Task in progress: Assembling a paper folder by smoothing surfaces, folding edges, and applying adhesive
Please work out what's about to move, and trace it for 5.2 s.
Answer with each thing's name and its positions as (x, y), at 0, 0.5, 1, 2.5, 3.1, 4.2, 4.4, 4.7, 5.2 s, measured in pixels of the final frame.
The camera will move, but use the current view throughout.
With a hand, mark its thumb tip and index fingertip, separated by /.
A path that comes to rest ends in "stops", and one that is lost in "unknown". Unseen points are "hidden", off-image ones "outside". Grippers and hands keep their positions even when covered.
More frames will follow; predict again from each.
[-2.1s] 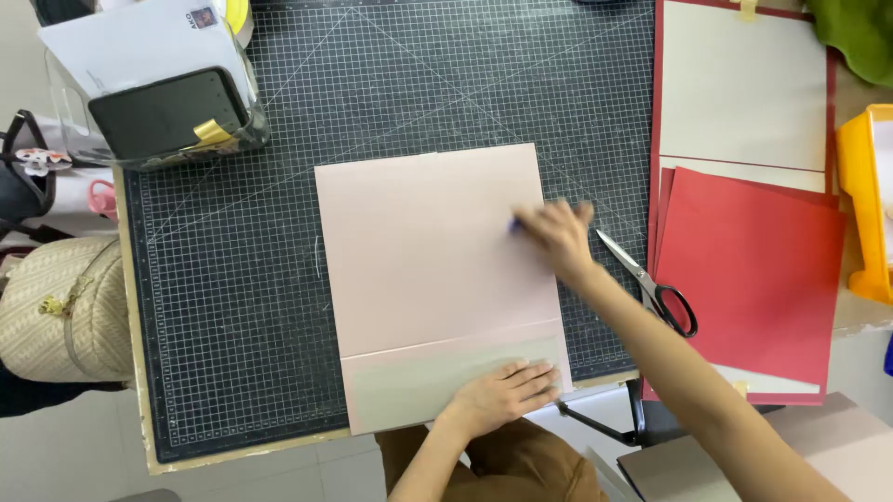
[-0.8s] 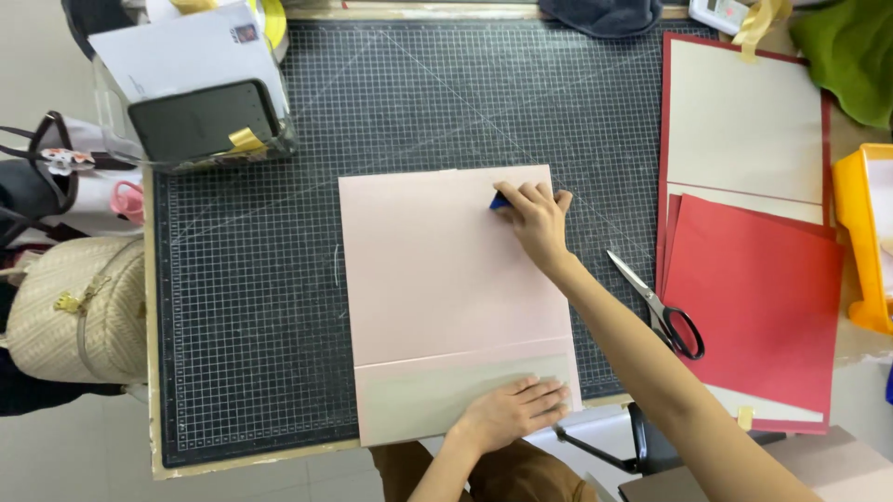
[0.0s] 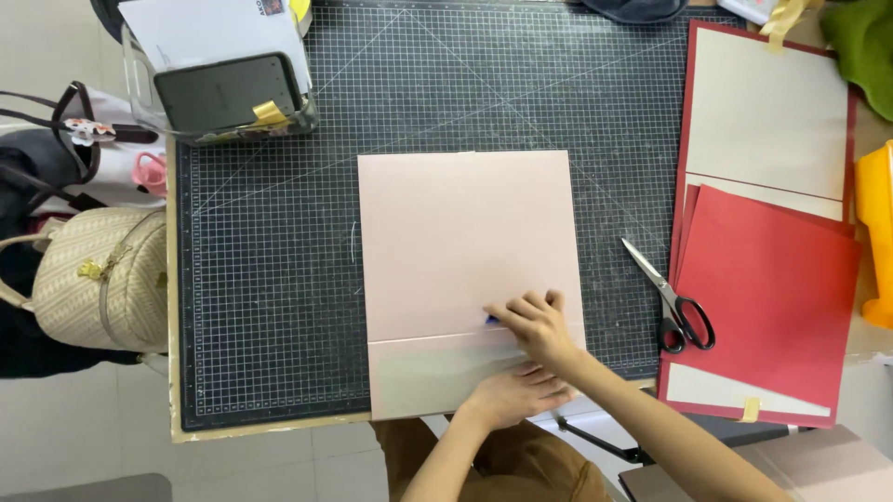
blue plastic scraper: (494, 318) (461, 316) (445, 211) (364, 324) (352, 331) (357, 331) (357, 245) (350, 174) (372, 176)
left hand: (540, 403)/(571, 394) (561, 401)/(554, 391) (544, 397)/(570, 396) (468, 405)/(498, 401) (466, 399)/(492, 400) (463, 401)/(485, 402) (472, 403)/(497, 401) stops
right hand: (507, 311)/(487, 306) (479, 308)/(456, 305) (449, 214)/(442, 196) (376, 318)/(354, 309) (356, 333)/(337, 314) (364, 336)/(343, 314) (364, 251)/(344, 224) (362, 175)/(339, 150) (368, 176)/(366, 169)

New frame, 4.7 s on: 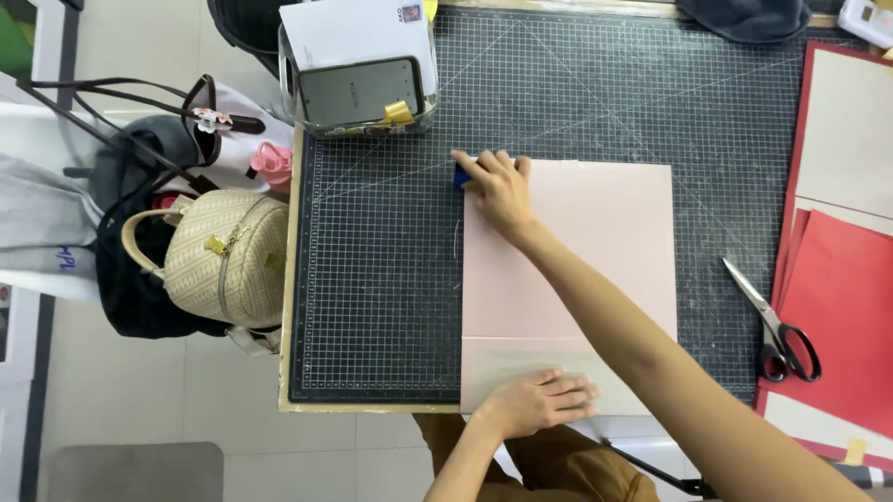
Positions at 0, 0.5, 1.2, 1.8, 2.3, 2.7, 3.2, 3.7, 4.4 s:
blue plastic scraper: (460, 176) (490, 178) (507, 329) (515, 335) (516, 269) (515, 247) (516, 247) (513, 244) (515, 204)
left hand: (559, 406)/(591, 409) (566, 407)/(589, 413) (512, 346)/(509, 325) (520, 346)/(518, 334) (540, 368)/(545, 364) (522, 394)/(528, 396) (544, 418)/(547, 428) (547, 420)/(585, 403) (551, 412)/(561, 424)
right hand: (470, 177)/(455, 152) (487, 178)/(485, 171) (483, 323)/(470, 309) (485, 340)/(472, 323) (485, 277)/(473, 264) (481, 253)/(470, 239) (486, 256)/(472, 243) (486, 254)/(472, 241) (491, 214)/(471, 201)

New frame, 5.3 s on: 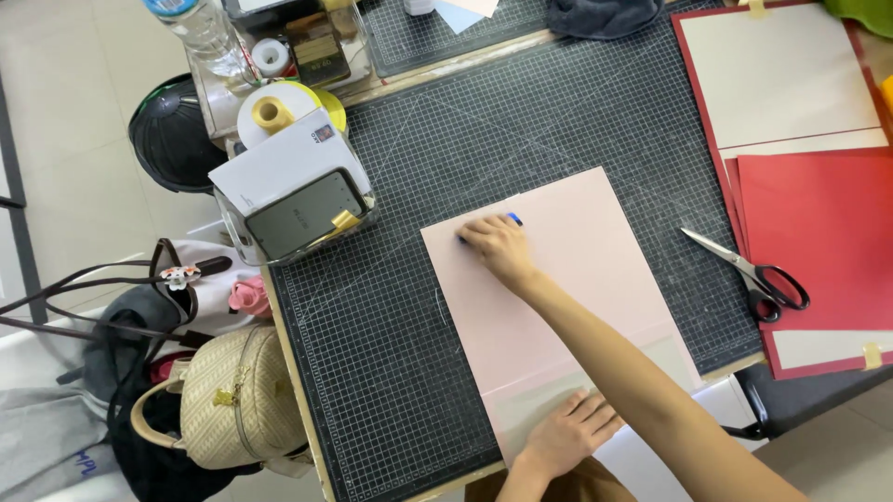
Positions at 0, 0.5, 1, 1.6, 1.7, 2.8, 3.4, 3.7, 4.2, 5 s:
blue plastic scraper: (495, 224) (510, 245) (513, 211) (531, 209) (538, 220) (562, 230) (562, 212) (563, 207) (572, 202) (598, 206)
right hand: (477, 237)/(458, 232) (496, 258)/(475, 253) (495, 220)/(479, 215) (512, 219)/(498, 214) (524, 227)/(503, 221) (540, 241)/(526, 236) (540, 223)/(527, 217) (551, 219)/(530, 211) (556, 208)/(541, 204) (596, 221)/(570, 213)

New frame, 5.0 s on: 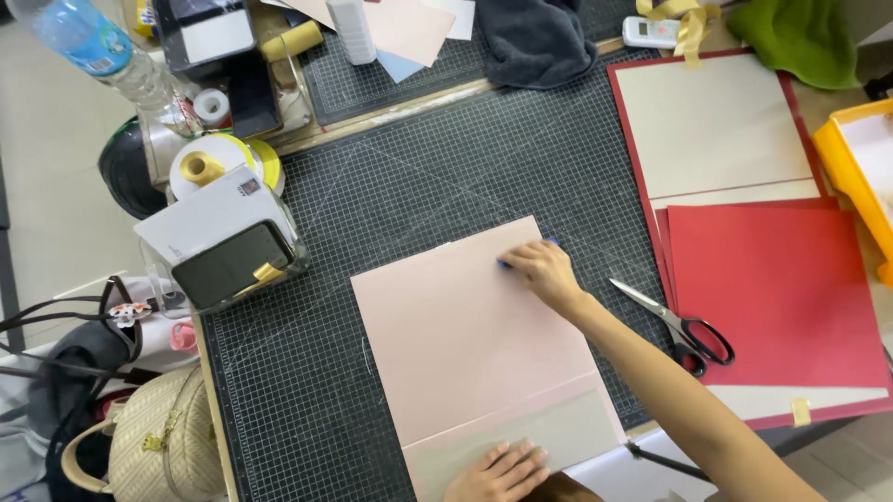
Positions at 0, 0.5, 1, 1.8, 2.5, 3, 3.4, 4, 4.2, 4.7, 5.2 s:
blue plastic scraper: (529, 251) (524, 231) (540, 245) (542, 231) (584, 312) (557, 317) (520, 262) (492, 225) (470, 233) (510, 208) (507, 204)
left hand: (526, 483)/(547, 467) (528, 485)/(548, 465) (531, 488)/(549, 467) (530, 500)/(546, 466) (519, 483)/(548, 468) (512, 486)/(548, 468) (425, 369)/(426, 344) (399, 320)/(369, 282) stops
right hand: (528, 266)/(501, 258) (526, 236)/(504, 230) (546, 248)/(521, 244) (541, 233)/(524, 229) (586, 317)/(560, 313) (558, 321)/(560, 296) (518, 266)/(532, 251) (493, 231)/(510, 213) (473, 239)/(484, 219) (507, 210)/(522, 198) (513, 209)/(520, 186)

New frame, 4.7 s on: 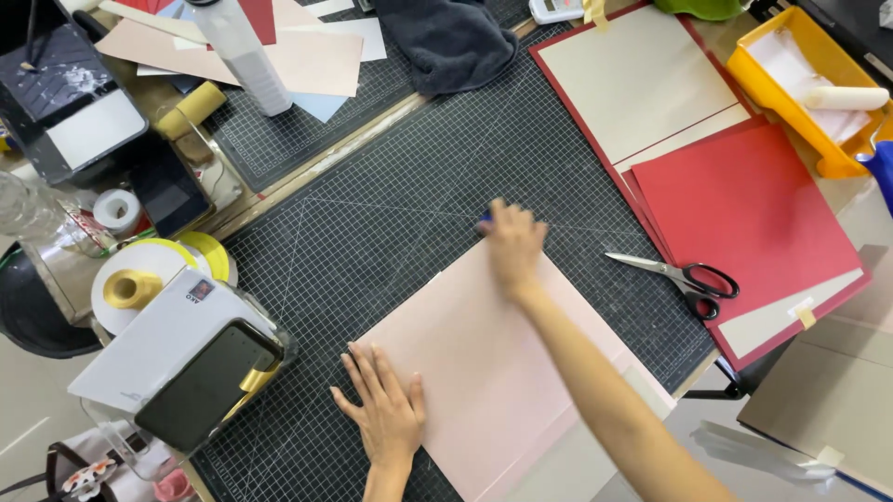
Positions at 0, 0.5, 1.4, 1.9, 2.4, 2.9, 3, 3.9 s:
blue plastic scraper: (487, 218) (482, 214) (426, 289) (382, 330) (402, 305) (382, 319) (397, 398) outside
pink paper folder: (509, 378) (509, 378) (509, 378) (509, 378) (509, 378) (509, 378) (509, 378) (537, 405)
left hand: (419, 376)/(372, 347) (418, 376)/(371, 348) (418, 378)/(373, 351) (389, 382)/(344, 369) (422, 425)/(348, 369) (426, 424)/(337, 367) (423, 423)/(337, 368) (414, 410)/(401, 370)
right hand: (484, 220)/(496, 204) (489, 218)/(490, 193) (444, 301)/(432, 267) (386, 339)/(377, 310) (413, 317)/(405, 284) (389, 324)/(368, 305) (404, 396)/(378, 395) outside

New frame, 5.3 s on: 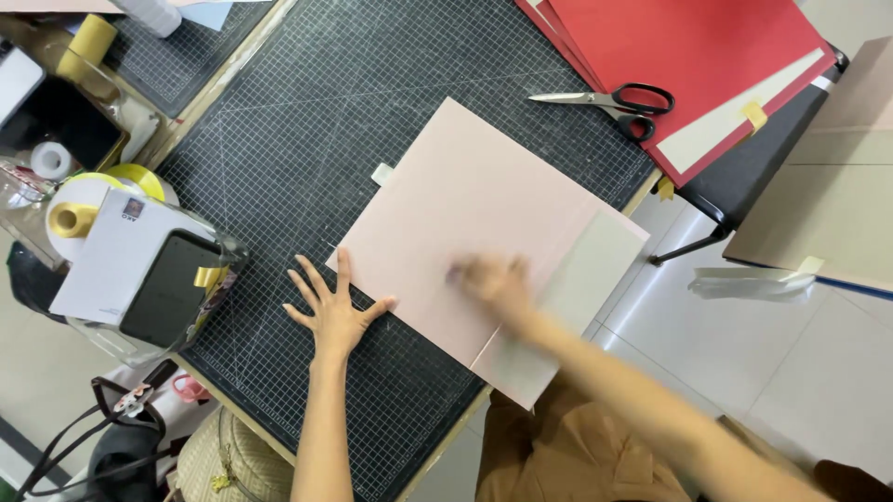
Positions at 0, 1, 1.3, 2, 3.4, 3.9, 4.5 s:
blue plastic scraper: (458, 275) (411, 161) (346, 237) (663, 240) (673, 269) (696, 254) (711, 252)
pink paper folder: (484, 251) (484, 251) (484, 251) (484, 251) (487, 256) (497, 248) (504, 250)
left hand: (396, 300)/(342, 252) (395, 303)/(337, 255) (392, 305)/(334, 251) (425, 365)/(385, 361) (531, 403)/(516, 388) (530, 406)/(520, 393) (531, 410)/(523, 401)
right hand: (465, 290)/(455, 271) (422, 170)/(414, 161) (347, 244)/(327, 222) (667, 222)/(651, 226) (649, 259)/(635, 265) (665, 240)/(665, 248) (676, 237)/(676, 248)

